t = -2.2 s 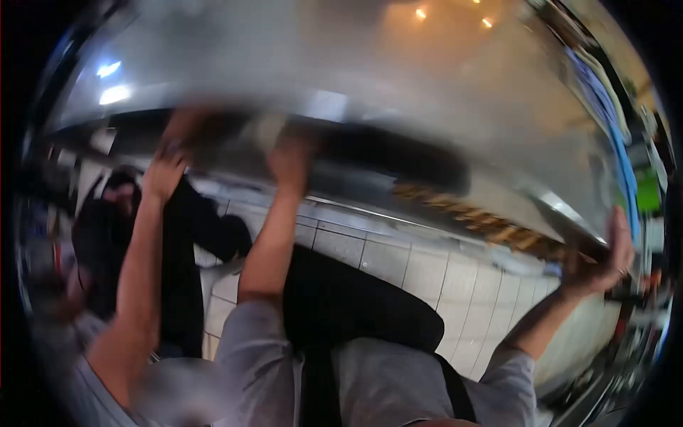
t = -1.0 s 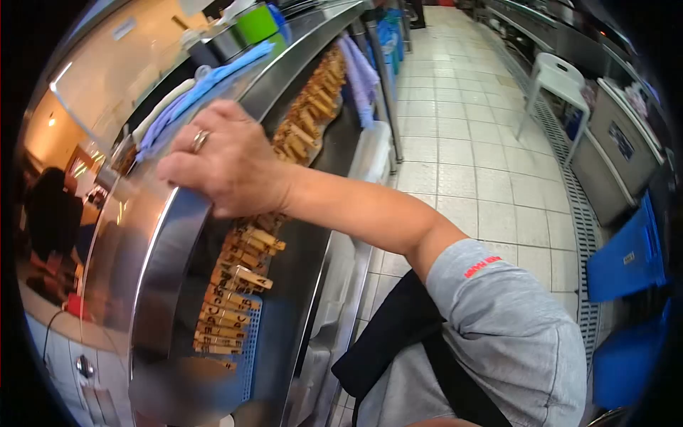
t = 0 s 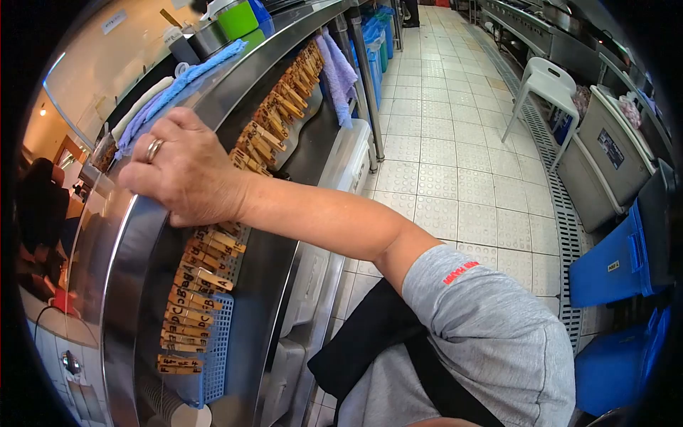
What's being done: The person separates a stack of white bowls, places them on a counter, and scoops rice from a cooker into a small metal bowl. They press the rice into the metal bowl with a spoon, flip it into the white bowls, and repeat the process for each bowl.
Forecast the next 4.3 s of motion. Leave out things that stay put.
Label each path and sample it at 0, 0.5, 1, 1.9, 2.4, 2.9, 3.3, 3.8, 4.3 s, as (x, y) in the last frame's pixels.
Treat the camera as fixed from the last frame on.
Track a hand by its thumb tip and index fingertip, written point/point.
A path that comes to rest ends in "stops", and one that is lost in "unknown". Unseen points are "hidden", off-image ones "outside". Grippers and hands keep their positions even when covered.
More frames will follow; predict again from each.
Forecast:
stack of white paper bowls: hidden outside outside outside hidden hidden hidden hidden (42, 196)
left hand: (151, 420)/(154, 418) outside outside (89, 43)/(128, 63) (105, 19)/(142, 36) (92, 33)/(128, 47) unknown
right hand: (154, 189)/(133, 188) (148, 175)/(128, 173) (156, 182)/(114, 167) unknown

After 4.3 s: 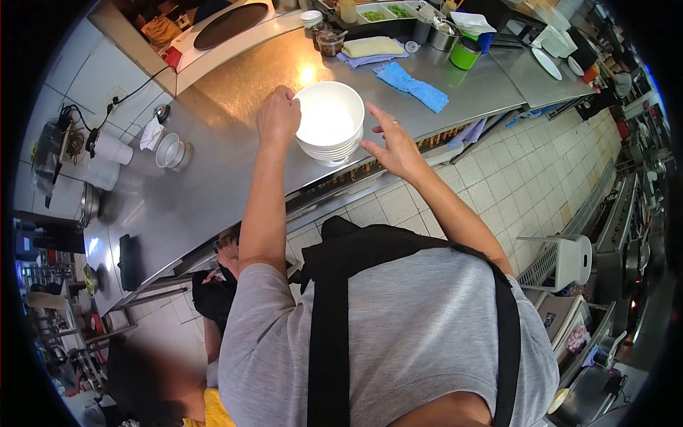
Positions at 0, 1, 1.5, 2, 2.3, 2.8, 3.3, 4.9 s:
stack of white paper bowls: (329, 121) (394, 133) (513, 281) (570, 285) (589, 319) (608, 326) (604, 344) (599, 356)
blue-purple cloth: hidden hidden (590, 358) (590, 358) (590, 358) (590, 358) (586, 363) (571, 380)
left hand: (295, 101)/(288, 99) (362, 130)/(367, 125) (498, 269)/(496, 260) (572, 280)/(567, 275) (596, 311)/(591, 309) (612, 322)/(608, 319) (613, 337)/(609, 336) unknown
right hand: (364, 145)/(369, 105) (401, 177)/(397, 162) (528, 310)/(536, 298) (555, 331)/(559, 328) (560, 354)/(560, 354) (591, 352)/(594, 352) (588, 358)/(590, 361) unknown

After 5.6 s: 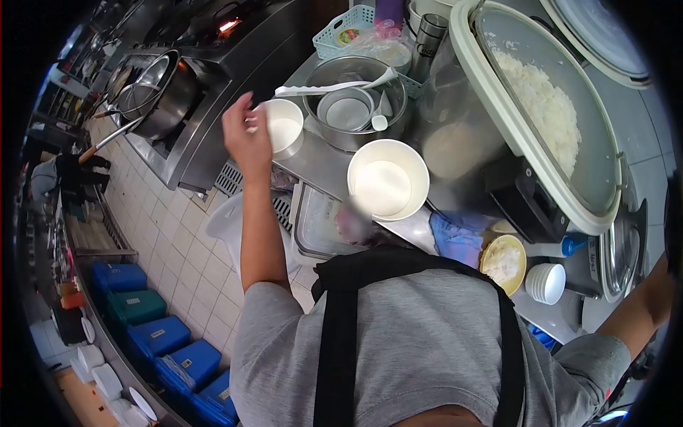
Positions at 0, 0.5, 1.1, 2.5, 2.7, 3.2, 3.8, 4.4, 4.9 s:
stack of white paper bowls: (387, 179) (387, 179) (387, 179) (387, 179) (387, 179) (386, 172) (421, 237) (571, 352) (586, 336)
white paper bowl: hidden hidden hidden hidden hidden hidden hidden (547, 333) (559, 314)
white rice paddle: (381, 113) (381, 113) (387, 110) (570, 299) (561, 303) (359, 198) (399, 273) (574, 343) (583, 320)
small metal bowl: (346, 111) (346, 111) (353, 109) (371, 80) (377, 89) (361, 113) stops
left hand: (266, 110)/(250, 96) (311, 61)/(308, 48) (337, 89)/(339, 82) (344, 85)/(367, 51) (341, 93)/(377, 64) (348, 98)/(344, 77) (386, 255)/(394, 246) (541, 339)/(547, 313) (540, 329)/(551, 313)

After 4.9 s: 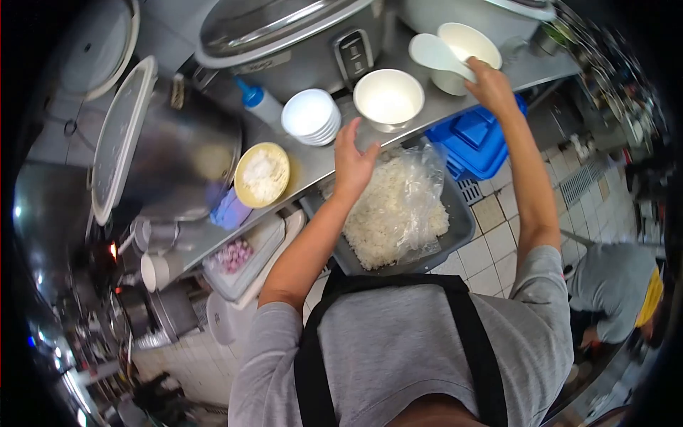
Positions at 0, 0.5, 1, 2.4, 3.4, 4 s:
stack of white paper bowls: (467, 56) (471, 31) (446, 53) (268, 155) (265, 140) (265, 154)
white paper bowl: hidden hidden hidden hidden (259, 194) (192, 252)
white rice paddle: (438, 54) (443, 32) (471, 65) (248, 209) (240, 173) (252, 192)
stack of small white bowls: (312, 116) (306, 119) (266, 120) (252, 120) stops
yellow bowl: (261, 174) (261, 174) (261, 174) (369, 224) (360, 225) (360, 225)
left hand: (373, 142)/(356, 119) (323, 145)/(315, 122) (286, 138)/(274, 118) (351, 209)/(352, 197) (259, 208)/(238, 193) (207, 269)/(199, 272)
right hand: (466, 79)/(468, 64) (469, 58)/(475, 43) (473, 96)/(484, 74) (294, 202)/(278, 189) (269, 187)/(264, 172) (276, 198)/(259, 189)

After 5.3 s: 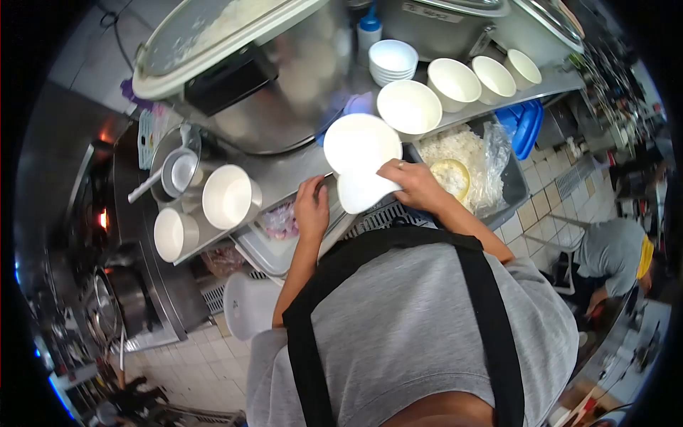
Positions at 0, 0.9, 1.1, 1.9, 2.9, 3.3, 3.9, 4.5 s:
stack of white paper bowls: (362, 145) (390, 123) (394, 118) (399, 118) (396, 119) (401, 111) stops
white paper bowl: (492, 79) (492, 79) (492, 79) (507, 77) (500, 52) stops
white paper bowl: (522, 68) (522, 68) (522, 68) (522, 68) (539, 80) (523, 71) stops
white paper bowl: (454, 83) (454, 83) (482, 80) (489, 72) stops
white paper bowl: (409, 107) (409, 107) (409, 107) (409, 107) (409, 107) (409, 107) (449, 111) (458, 83)
white rice paddle: (365, 190) (460, 82) (497, 86) (524, 72) (534, 70) (510, 82) (500, 119) (488, 95)
left hand: (324, 187)/(322, 178) (386, 159)/(378, 137) (394, 150)/(382, 118) (405, 154)/(408, 118) (408, 152)/(414, 120) (413, 143)/(419, 116) (414, 136)/(415, 115) (307, 167)/(287, 152)
right hand: (395, 186)/(381, 170) (466, 103)/(470, 86) (493, 104)/(498, 92) (524, 86)/(526, 87) (532, 83)/(536, 75) (516, 94)/(513, 80) (509, 121)/(498, 105) (487, 109)/(485, 95)

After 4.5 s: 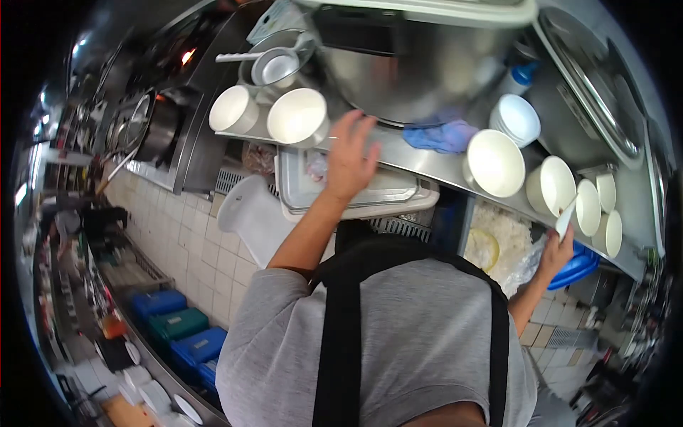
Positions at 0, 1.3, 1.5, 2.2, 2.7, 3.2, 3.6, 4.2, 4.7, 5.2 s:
white paper bowl: (552, 186) (540, 165) stops
white rice paddle: (566, 218) outside outside outside outside outside outside outside outside outside
small metal bowl: (275, 67) (275, 67) (275, 67) (271, 61) (275, 65) (277, 65) (279, 63) (281, 63) (283, 62) (276, 48)
left hand: (376, 146)/(371, 121) (272, 122)/(270, 119) (253, 94)/(246, 88) (254, 54)/(256, 46) (261, 70)/(266, 44) (261, 63)/(267, 47) (273, 58)/(271, 43) (276, 58)/(276, 40) (273, 56)/(282, 43) (257, 51)/(271, 28)
right hand: (555, 228)/(563, 216) outside outside outside outside (570, 5)/outside (563, 3)/outside (569, 7)/outside (566, 9)/outside outside

